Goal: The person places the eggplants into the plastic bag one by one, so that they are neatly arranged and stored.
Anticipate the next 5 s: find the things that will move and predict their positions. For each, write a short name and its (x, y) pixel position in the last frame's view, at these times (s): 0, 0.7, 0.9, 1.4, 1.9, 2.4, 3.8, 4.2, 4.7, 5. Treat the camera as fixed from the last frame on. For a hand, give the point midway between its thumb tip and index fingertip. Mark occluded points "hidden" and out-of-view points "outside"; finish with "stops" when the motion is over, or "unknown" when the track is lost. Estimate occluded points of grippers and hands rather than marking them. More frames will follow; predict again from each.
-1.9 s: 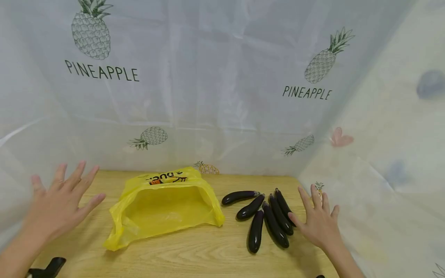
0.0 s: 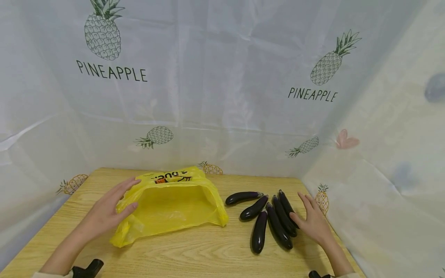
right hand: (298, 206) (297, 209) (297, 209) (296, 211) (295, 213) (295, 214) stops

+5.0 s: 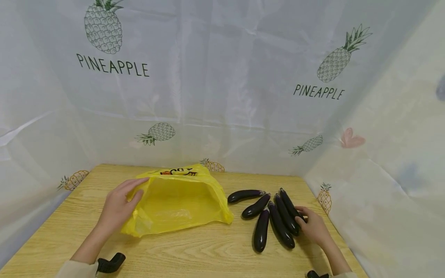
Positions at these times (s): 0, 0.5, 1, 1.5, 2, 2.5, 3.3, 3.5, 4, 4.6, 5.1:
dark purple eggplant: (290, 205) (286, 197) (262, 194) (245, 197) (227, 201) (218, 202) (216, 199) (214, 198) (214, 198) (211, 194) (210, 192)
left hand: (144, 187) (148, 186) (148, 184) (152, 183) (153, 182) (153, 182) (154, 183) stops
right hand: (299, 216) (295, 207) (270, 204) (253, 208) (235, 211) (225, 211) (218, 206) (217, 206) (216, 207) (212, 200) (213, 198)

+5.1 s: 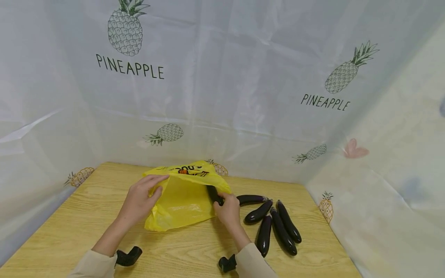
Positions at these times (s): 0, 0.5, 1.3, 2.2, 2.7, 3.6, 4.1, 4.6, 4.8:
right hand: (217, 201) (217, 200) (219, 200) (221, 200) (221, 199) (220, 200) (227, 199) (259, 204) (278, 208)

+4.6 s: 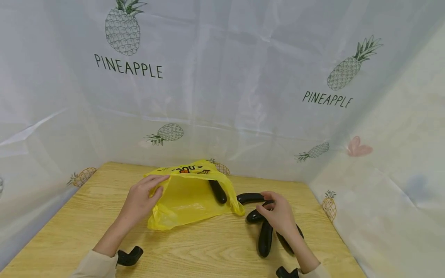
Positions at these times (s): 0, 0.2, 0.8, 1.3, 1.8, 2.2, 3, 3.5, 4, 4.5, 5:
dark purple eggplant: (299, 231) (299, 231) (299, 231) (299, 231) (291, 219) (290, 218) (288, 216) (287, 208) (263, 207) (240, 202) (223, 205)
right hand: (260, 203) (279, 207) (299, 223) (299, 225) (294, 227) (295, 229) (295, 229) (293, 220) (267, 211) (247, 212) (237, 214)

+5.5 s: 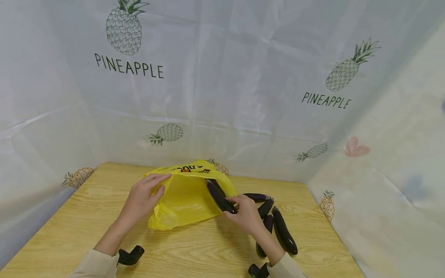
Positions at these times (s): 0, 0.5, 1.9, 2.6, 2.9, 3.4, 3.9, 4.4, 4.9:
dark purple eggplant: (219, 198) (214, 196) (210, 195) (209, 192) stops
right hand: (225, 209) (218, 205) (214, 206) (212, 201) (212, 200) (211, 199) (211, 200) (211, 199) (219, 198)

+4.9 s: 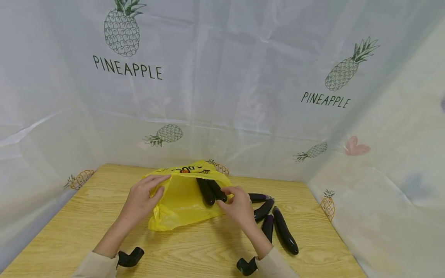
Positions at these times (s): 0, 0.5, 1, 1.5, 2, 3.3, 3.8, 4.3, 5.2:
dark purple eggplant: (284, 232) (284, 232) (284, 232) (284, 232) (283, 231) (284, 230) (284, 227) (280, 222) (269, 214)
right hand: (219, 199) (243, 203) (279, 217) (290, 232) (287, 236) (288, 238) (289, 235) (284, 230) (273, 224)

